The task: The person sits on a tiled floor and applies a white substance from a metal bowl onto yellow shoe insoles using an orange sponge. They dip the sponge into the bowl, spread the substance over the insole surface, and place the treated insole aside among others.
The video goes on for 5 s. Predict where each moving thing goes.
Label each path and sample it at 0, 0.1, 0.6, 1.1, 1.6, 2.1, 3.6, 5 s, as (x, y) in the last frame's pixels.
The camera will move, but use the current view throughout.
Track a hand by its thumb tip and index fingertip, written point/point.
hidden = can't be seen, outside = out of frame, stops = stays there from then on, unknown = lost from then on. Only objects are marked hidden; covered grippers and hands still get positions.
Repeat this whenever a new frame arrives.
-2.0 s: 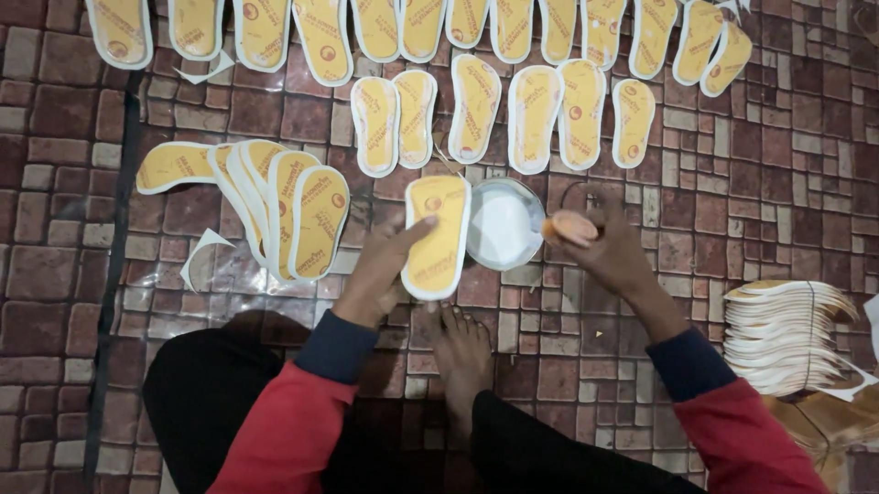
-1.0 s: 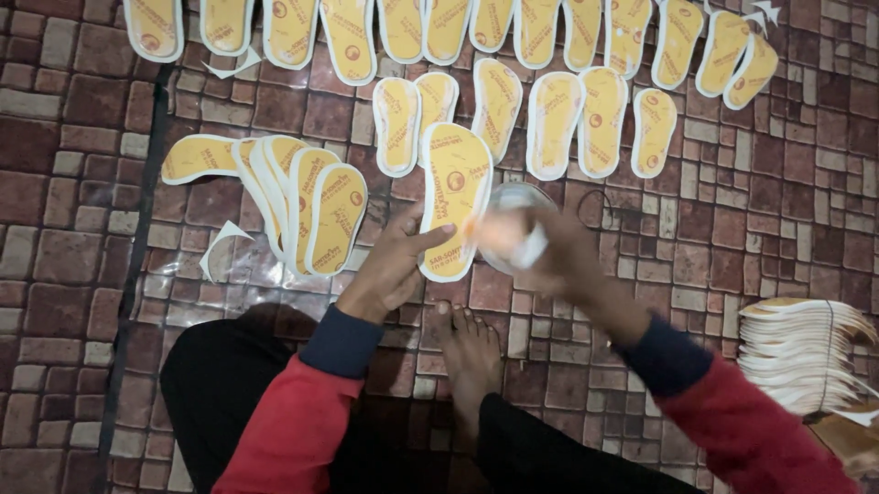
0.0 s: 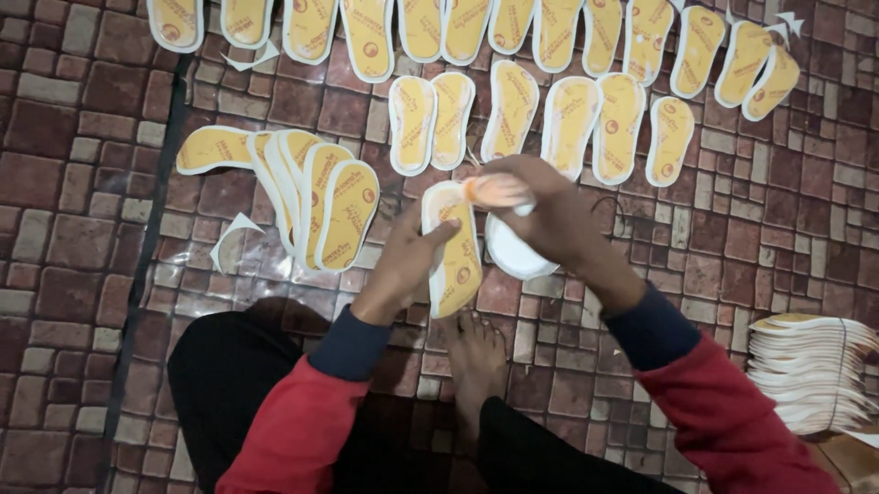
orange sponge: (494, 189) (503, 185) (516, 229) (500, 214) (486, 260) (486, 259) (506, 195) (495, 191)
yellow insole with white rim: (453, 250) (459, 250) (431, 218) (436, 178) (442, 179) (438, 188) (464, 253) (457, 239)
left hand: (464, 221)/(456, 198) (472, 220)/(468, 203) (415, 182)/(419, 178) (453, 202)/(444, 187) (461, 210)/(457, 196) (456, 211)/(451, 199) (479, 228)/(478, 221) (465, 213)/(462, 203)
right hand: (487, 200)/(480, 165) (484, 208)/(487, 167) (504, 238)/(516, 211) (480, 232)/(483, 196) (489, 254)/(479, 226) (502, 220)/(505, 186) (507, 208)/(490, 173) (492, 207)/(470, 172)

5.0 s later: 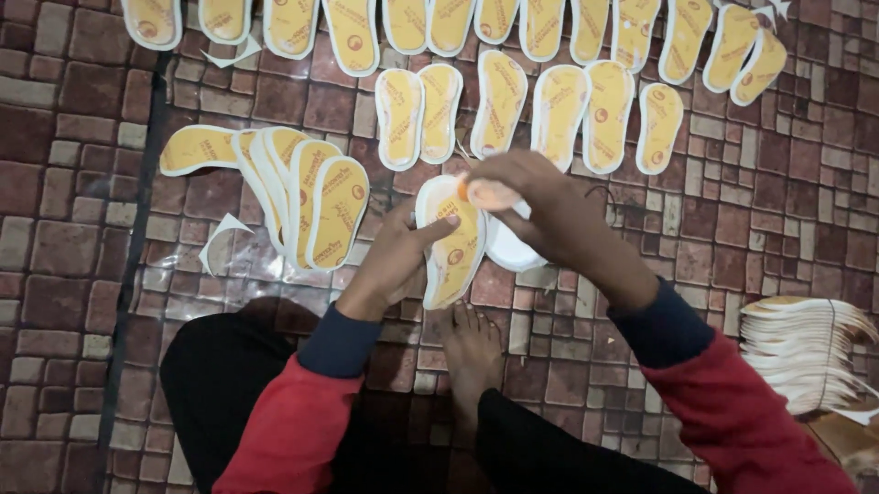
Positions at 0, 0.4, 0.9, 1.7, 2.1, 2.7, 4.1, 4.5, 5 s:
orange sponge: (489, 192) (507, 245) (545, 242) (726, 150) (681, 141) (524, 235) (521, 202) (524, 195) (516, 217)
yellow insole with white rim: (452, 242) (438, 230) (498, 215) (702, 140) stops
yellow insole with white rim: (336, 211) (336, 211) (336, 211) (336, 211) (360, 191) (433, 225) (468, 203) (467, 203) (448, 207)
left hand: (460, 216)/(456, 205) (433, 194)/(428, 177) (480, 206)/(463, 190) (380, 229)/(328, 172) (372, 226)/(347, 170) (439, 215)/(401, 183) (458, 232)/(449, 193) (458, 232)/(451, 191) (449, 226)/(426, 178)
right hand: (487, 208)/(463, 174) (495, 272)/(491, 235) (537, 251)/(530, 216) (728, 139)/(724, 140) (676, 151)/(687, 134) (515, 244)/(512, 219) (498, 216)/(516, 180) (497, 213)/(523, 177) (511, 222)/(522, 186)

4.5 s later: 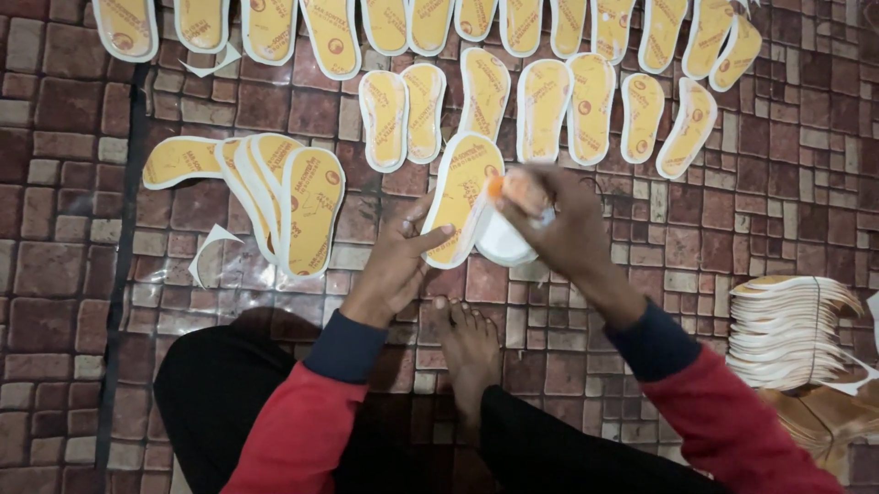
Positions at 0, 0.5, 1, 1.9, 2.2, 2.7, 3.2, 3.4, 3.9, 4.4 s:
orange sponge: (516, 189) (510, 211) (459, 204) (484, 249) (492, 219) (482, 238) (481, 231) (495, 212) (446, 209) (470, 249)
yellow insole with white rim: (460, 200) (442, 205) (444, 250) (412, 222) (418, 195) (413, 184) (399, 175) (411, 204) (435, 241) (425, 230)
left hand: (454, 229)/(444, 189) (444, 223)/(418, 177) (446, 215)/(443, 199) (391, 196)/(381, 180) (451, 218)/(429, 196) (445, 219)/(427, 195) (438, 216)/(412, 194) (417, 201)/(388, 169) (445, 227)/(438, 197) (438, 213)/(425, 193)
right hand: (491, 209)/(515, 171) (506, 217)/(514, 180) (463, 220)/(438, 187) (474, 268)/(471, 230) (486, 223)/(488, 195) (471, 247)/(466, 223) (473, 232)/(484, 203) (483, 219)/(494, 184) (448, 218)/(429, 195) (460, 274)/(451, 235)

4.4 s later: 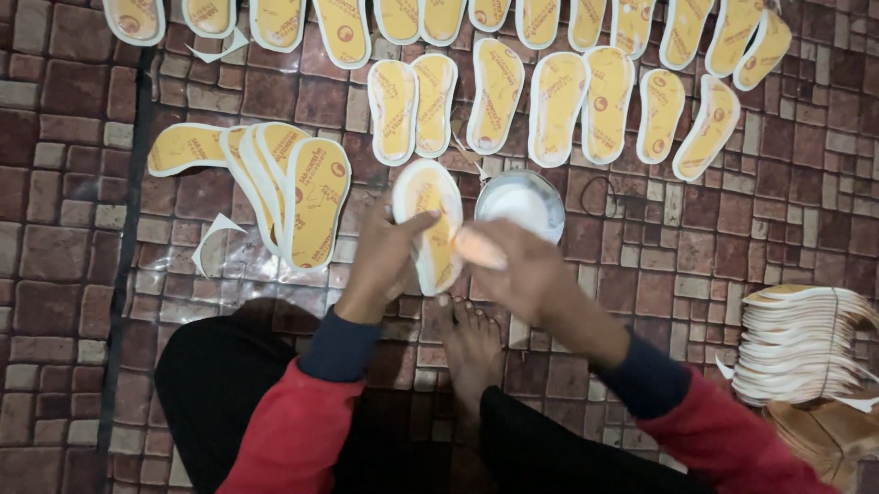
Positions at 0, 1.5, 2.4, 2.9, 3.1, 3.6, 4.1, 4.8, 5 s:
orange sponge: (477, 248) (507, 248) (786, 142) (679, 138) (570, 192) (519, 227) (581, 238) (506, 187) (476, 251)
yellow insole with white rim: (431, 226) (470, 223) (764, 146) (746, 154) stops
yellow insole with white rim: (316, 202) (316, 202) (316, 202) (316, 202) (320, 183) (350, 226) (387, 202) (449, 196) (444, 189)
left hand: (445, 210)/(432, 189) (485, 223)/(467, 203) (453, 202)/(451, 194) (374, 204)/(334, 164) (357, 237)/(302, 167) (350, 219)/(250, 156) (356, 180)/(371, 175) (443, 219)/(442, 195) (440, 218)/(438, 193)
right hand: (465, 273)/(457, 233) (489, 279)/(513, 231) (747, 148)/(826, 132) (670, 145)/(695, 130) (557, 202)/(571, 169) (517, 237)/(512, 214) (564, 252)/(576, 221) (481, 210)/(502, 171) (468, 272)/(480, 231)

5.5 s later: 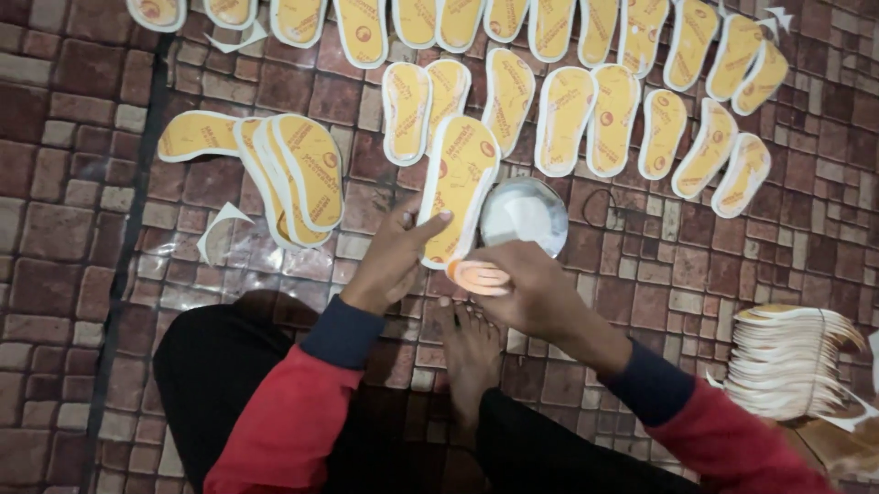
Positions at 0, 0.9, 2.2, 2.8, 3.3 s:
orange sponge: (477, 276) (496, 171) (513, 181) (483, 199) (507, 203)
yellow insole with white rim: (457, 189) (439, 240) (437, 177) (408, 165) (420, 153)
left hand: (458, 213)/(452, 189) (458, 212)/(447, 185) (464, 211)/(458, 198) (446, 191)/(435, 174) (420, 209)/(393, 162)
right hand: (463, 291)/(463, 258) (485, 184)/(486, 152) (488, 192)/(496, 157) (469, 212)/(469, 175) (494, 211)/(507, 184)

